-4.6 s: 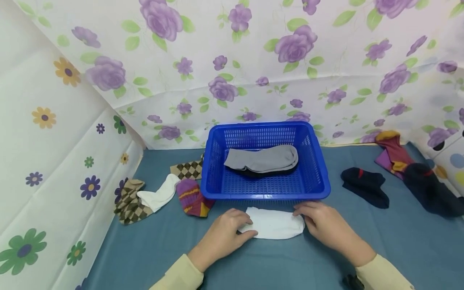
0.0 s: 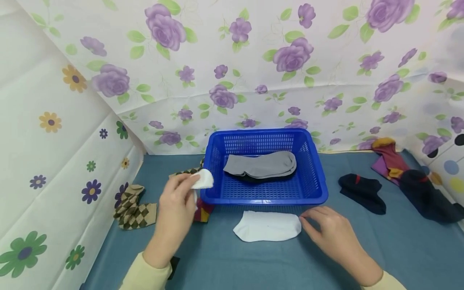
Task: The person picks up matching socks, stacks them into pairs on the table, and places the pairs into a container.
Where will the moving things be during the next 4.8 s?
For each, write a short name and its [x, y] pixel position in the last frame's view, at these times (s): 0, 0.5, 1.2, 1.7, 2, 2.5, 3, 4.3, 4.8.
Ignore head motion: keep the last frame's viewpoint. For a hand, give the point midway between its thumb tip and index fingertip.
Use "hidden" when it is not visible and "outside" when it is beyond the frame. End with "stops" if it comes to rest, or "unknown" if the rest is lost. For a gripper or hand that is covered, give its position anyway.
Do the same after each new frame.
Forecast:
white ankle sock: [202, 180] [261, 209] [274, 221] [271, 221] [279, 220] [281, 208] [276, 208] [268, 216] [267, 221]
left hand: [195, 181] [251, 206] [270, 222] [274, 215] [278, 220] [269, 216] [256, 207] [246, 218] [242, 220]
right hand: [295, 218] [281, 220] [279, 209] [275, 211] [269, 210] [290, 193] [297, 192] [298, 201] [292, 221]

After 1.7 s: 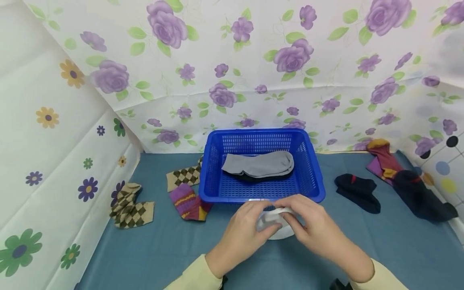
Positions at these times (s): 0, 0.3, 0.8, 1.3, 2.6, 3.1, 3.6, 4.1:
white ankle sock: [273, 217] [281, 217] [281, 206] [278, 206] [270, 216] [268, 219] [265, 227] [265, 222]
left hand: [273, 213] [276, 218] [267, 214] [255, 206] [245, 217] [241, 219] [237, 224] [238, 219]
right hand: [274, 209] [268, 208] [289, 191] [296, 190] [297, 200] [290, 220] [282, 224] [284, 223]

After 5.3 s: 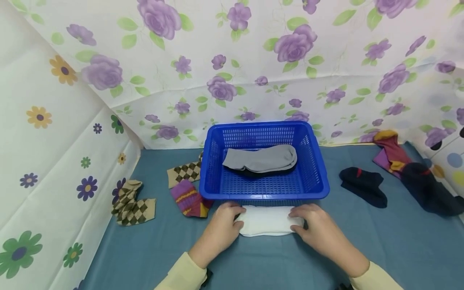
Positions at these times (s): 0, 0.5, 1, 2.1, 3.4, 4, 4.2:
white ankle sock: [268, 220] [269, 220] [270, 220] [272, 222] [272, 211] [272, 180] [269, 162]
left hand: [242, 214] [251, 219] [249, 219] [246, 214] [244, 206] [235, 174] [239, 160]
right hand: [286, 220] [285, 221] [284, 220] [288, 216] [291, 203] [296, 176] [287, 159]

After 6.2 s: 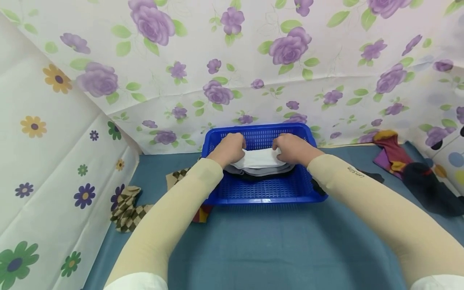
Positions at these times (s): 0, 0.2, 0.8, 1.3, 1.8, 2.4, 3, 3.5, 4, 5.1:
navy sock with red stripe: [375, 176] [375, 176] [375, 176] [375, 176] [375, 176] [375, 176] [352, 182] [351, 183] [335, 223] [286, 214]
left hand: [239, 153] [241, 161] [243, 160] [240, 137] [249, 175] [260, 223] [257, 222] unknown
right hand: [273, 154] [273, 157] [273, 156] [278, 134] [284, 171] [285, 227] [340, 182] [339, 179] [318, 207] [272, 199]

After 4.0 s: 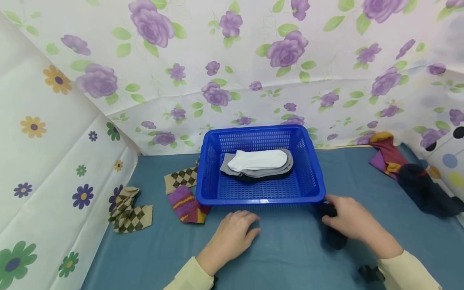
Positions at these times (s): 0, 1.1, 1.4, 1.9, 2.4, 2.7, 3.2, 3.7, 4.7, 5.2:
navy sock with red stripe: [331, 223] [282, 211] [280, 215] [276, 214] [275, 198] [270, 199] [266, 206] [267, 228] stops
left hand: [257, 223] [271, 212] [268, 210] [251, 208] [245, 209] [235, 199] [229, 201] [232, 220] [240, 218] [246, 224]
right hand: [315, 208] [269, 199] [267, 202] [288, 187] [303, 184] [306, 186] [306, 204] [299, 224] [282, 220] [274, 224]

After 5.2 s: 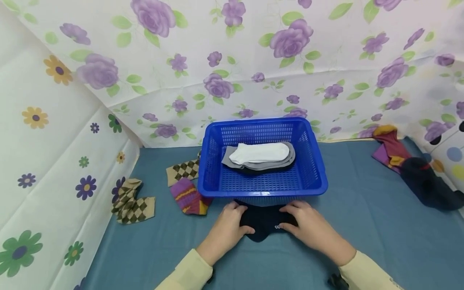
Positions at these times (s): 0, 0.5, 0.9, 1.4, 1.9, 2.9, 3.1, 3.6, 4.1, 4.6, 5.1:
navy sock with red stripe: [429, 184] [429, 184] [429, 184] [429, 184] [429, 184] [417, 175] [414, 176] [376, 185] [355, 161] [299, 171] [264, 185]
left hand: [248, 216] [247, 217] [243, 213] [242, 214] [243, 211] [238, 211] [238, 211] [241, 210] [243, 210] [254, 196] [258, 190]
right hand: [276, 216] [282, 217] [283, 217] [287, 218] [334, 186] [405, 186] [405, 195] [379, 195] [356, 172] [308, 184] [271, 190]

